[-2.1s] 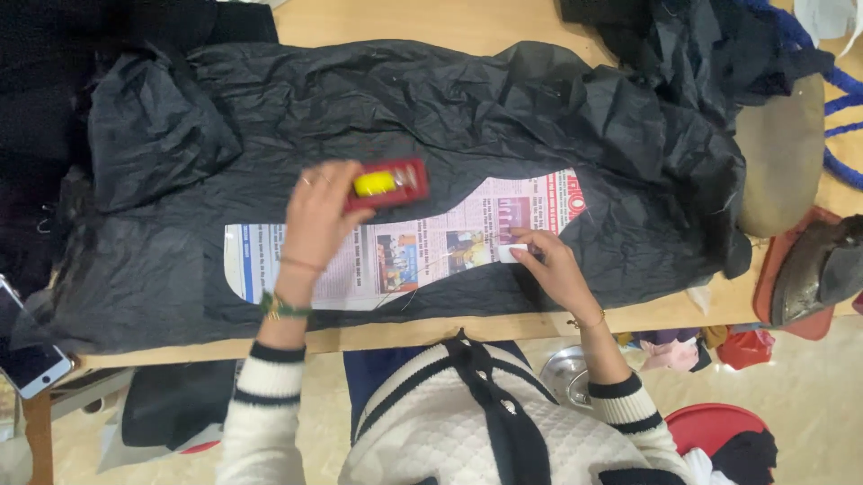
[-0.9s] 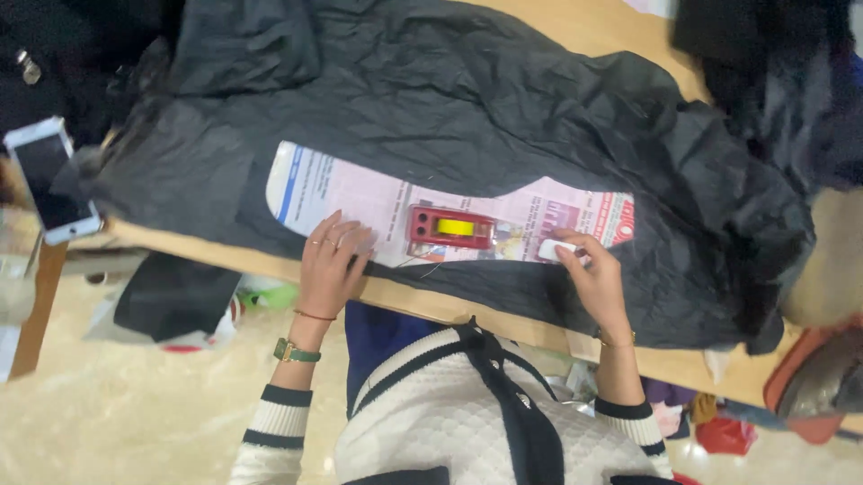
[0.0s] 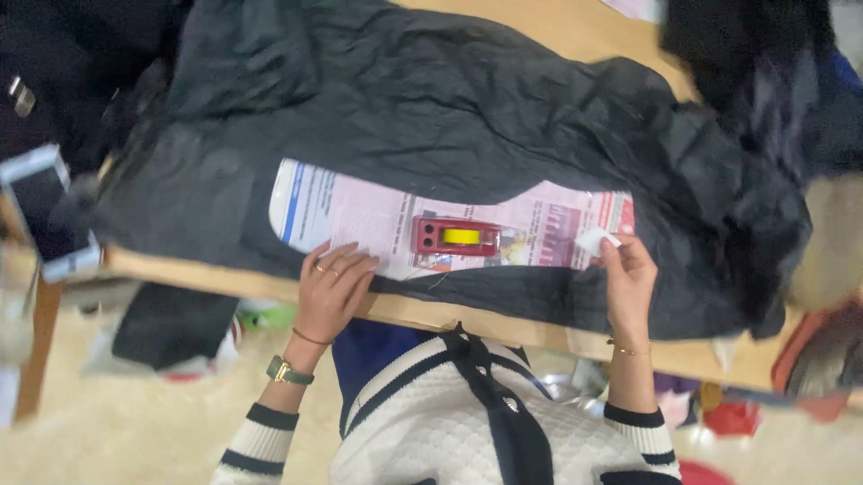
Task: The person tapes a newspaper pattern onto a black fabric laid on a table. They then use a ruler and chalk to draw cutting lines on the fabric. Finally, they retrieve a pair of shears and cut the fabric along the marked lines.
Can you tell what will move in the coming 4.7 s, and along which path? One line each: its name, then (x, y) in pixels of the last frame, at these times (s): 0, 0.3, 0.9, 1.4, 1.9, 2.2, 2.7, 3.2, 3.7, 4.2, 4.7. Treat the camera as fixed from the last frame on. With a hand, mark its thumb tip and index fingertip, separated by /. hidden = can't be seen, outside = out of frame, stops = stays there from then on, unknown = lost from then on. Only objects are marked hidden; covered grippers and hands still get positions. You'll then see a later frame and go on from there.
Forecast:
white tailor's chalk: (593, 241) (585, 313) (560, 307) (570, 286) (638, 217) (634, 199) (634, 186) (633, 240) (585, 283) (579, 270) (554, 264)
left hand: (371, 273)/(378, 259) (401, 198)/(412, 194) (548, 248)/(559, 248) (552, 259)/(580, 257) (572, 251)/(624, 224) (576, 249)/(619, 225) (576, 250)/(614, 225) (577, 251)/(622, 225) (563, 252)/(581, 252) (549, 254)/(574, 260) (548, 252)/(574, 260)
right hand: (604, 242)/(605, 239) (592, 320)/(590, 316) (568, 304)/(558, 307) (573, 284)/(568, 288) (642, 222)/(645, 222) (639, 198)/(640, 209) (635, 188)/(636, 199) (639, 242)/(633, 253) (589, 281)/(596, 284) (584, 269)/(594, 274) (557, 261)/(565, 261)

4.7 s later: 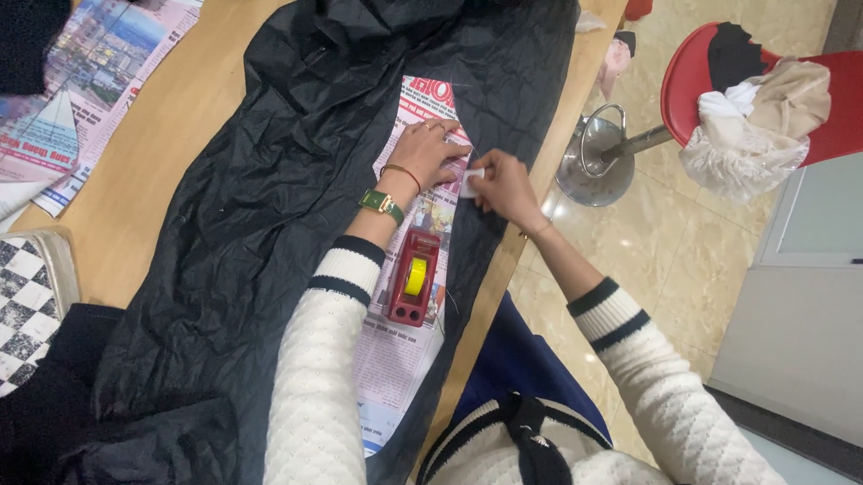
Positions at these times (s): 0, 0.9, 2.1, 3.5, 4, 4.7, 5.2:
white tailor's chalk: (472, 183) (462, 218) (459, 289) (455, 319) (476, 365) (452, 362) (381, 439)
left hand: (455, 176)/(469, 151) (445, 211)/(469, 146) (447, 343)/(451, 322) (431, 355)/(440, 330) (432, 364)/(443, 339) (357, 441)/(343, 431) (342, 426)/(336, 425)
right hand: (470, 181)/(472, 169) (459, 215)/(462, 206) (457, 287)/(458, 275) (455, 316)/(456, 306) (479, 363)/(469, 349) (454, 368)/(447, 358) (385, 441)/(368, 427)

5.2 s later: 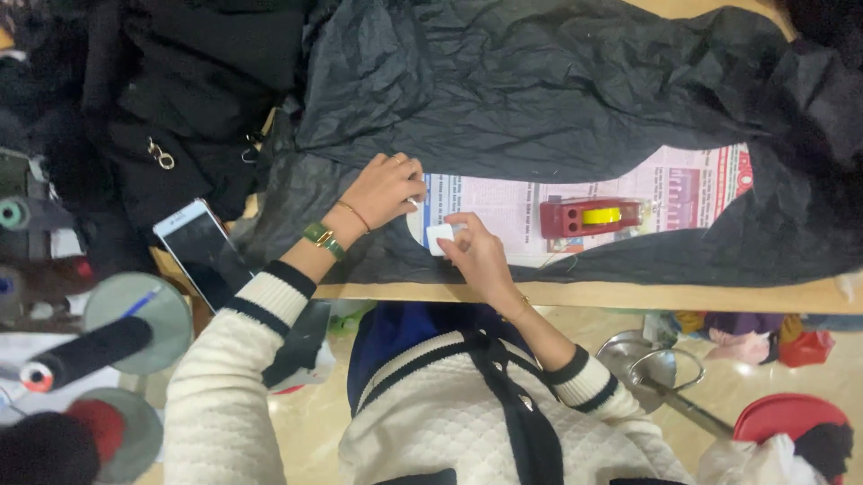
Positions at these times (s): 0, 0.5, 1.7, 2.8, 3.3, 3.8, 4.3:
white tailor's chalk: (440, 238) (414, 206) (415, 233) (482, 262) (463, 261) (512, 269) (545, 269)
left hand: (413, 207)/(416, 200) (413, 197)/(420, 182) (421, 216)/(422, 193) (446, 251)/(454, 231) (464, 259)/(473, 237) (467, 259)/(494, 262) (465, 258)/(505, 262)
right hand: (441, 242)/(446, 223) (416, 220)/(423, 203) (418, 244)/(416, 239) (490, 268)/(489, 266) (472, 265)/(468, 264) (523, 274)/(517, 272) (551, 277)/(548, 276)

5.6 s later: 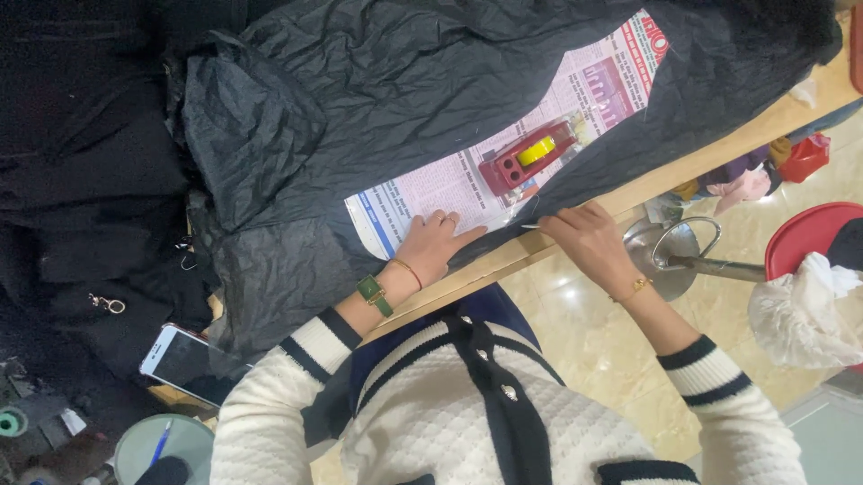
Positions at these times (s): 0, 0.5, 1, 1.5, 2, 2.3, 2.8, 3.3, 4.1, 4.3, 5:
white tailor's chalk: (530, 225) (500, 227) (520, 207) (401, 207) (366, 241) (369, 245) (342, 186) (373, 252) (358, 220) (355, 212) (575, 47)
left hand: (442, 254)/(483, 226) (443, 251)/(484, 227) (459, 246)/(480, 230) (458, 236)/(412, 220) (442, 215)/(411, 215) (440, 216)/(409, 216) (438, 215)/(415, 214) (437, 208)/(412, 209) (440, 211)/(409, 208) (440, 211)/(408, 209) (435, 214)/(396, 205)
right hand: (545, 225)/(542, 229) (507, 230)/(503, 234) (525, 211)/(527, 208) (405, 201)/(393, 200) (355, 235)/(362, 230) (361, 236)/(367, 231) (337, 173)/(346, 173) (360, 242)/(370, 234) (351, 209)/(357, 208) (350, 198)/(357, 198) (582, 47)/(595, 50)

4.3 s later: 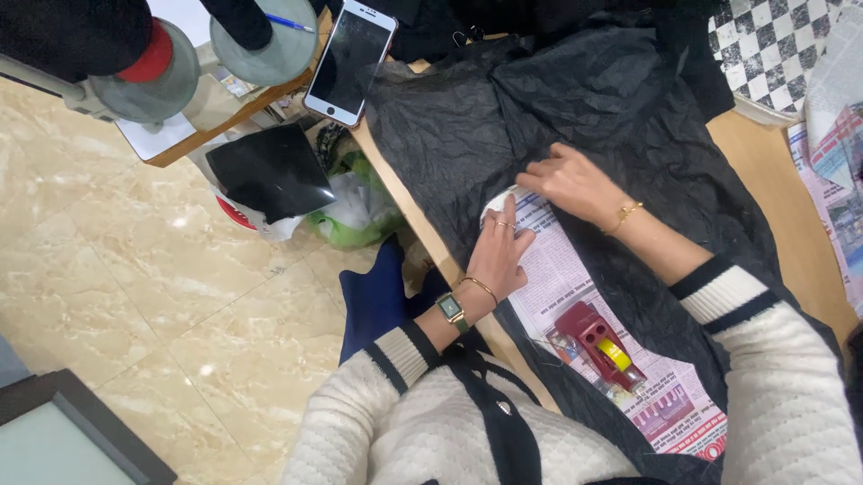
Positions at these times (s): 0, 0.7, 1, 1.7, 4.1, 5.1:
red tape dispenser with yellow tape: (600, 348) (600, 348) (600, 348) (607, 357) (802, 191) (802, 191)
white tailor's chalk: (514, 187) (702, 367) (659, 475) outside hidden outside
newspaper pattern piece: (593, 341) (593, 341) (593, 341) (593, 341) outside outside
left hand: (518, 269)/(516, 237) (511, 264)/(513, 226) (568, 352)/(595, 311) (564, 351)/(606, 328) (820, 139)/(820, 133) outside
right hand: (527, 181)/(528, 188) (705, 374)/(704, 387) (664, 483)/outside outside outside outside

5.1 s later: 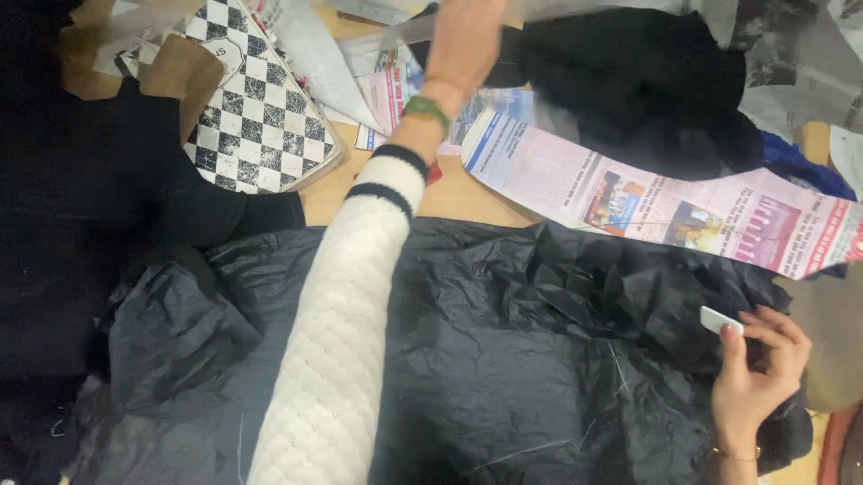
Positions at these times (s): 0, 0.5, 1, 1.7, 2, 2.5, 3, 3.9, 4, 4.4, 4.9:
white tailor's chalk: (720, 321) outside outside outside outside (695, 381) (612, 369) (592, 360) (575, 370) (440, 411) (461, 372)
long clear ruler: (465, 13) (627, 299) outside outside outside (436, 479) outside (402, 445) (402, 436) (413, 416) (290, 434)
left hand: (476, 25)/(499, 19) (661, 300)/(661, 306) outside outside outside outside outside (350, 465)/(337, 462) (348, 455)/(335, 452) (345, 427)/(335, 424) (213, 462)/(200, 455)
right hand: (735, 320)/(741, 330) outside outside outside outside (693, 385)/(706, 366) (621, 370)/(620, 368) (598, 357)/(601, 357) (580, 367)/(584, 368) (438, 409)/(443, 410) (465, 374)/(468, 371)

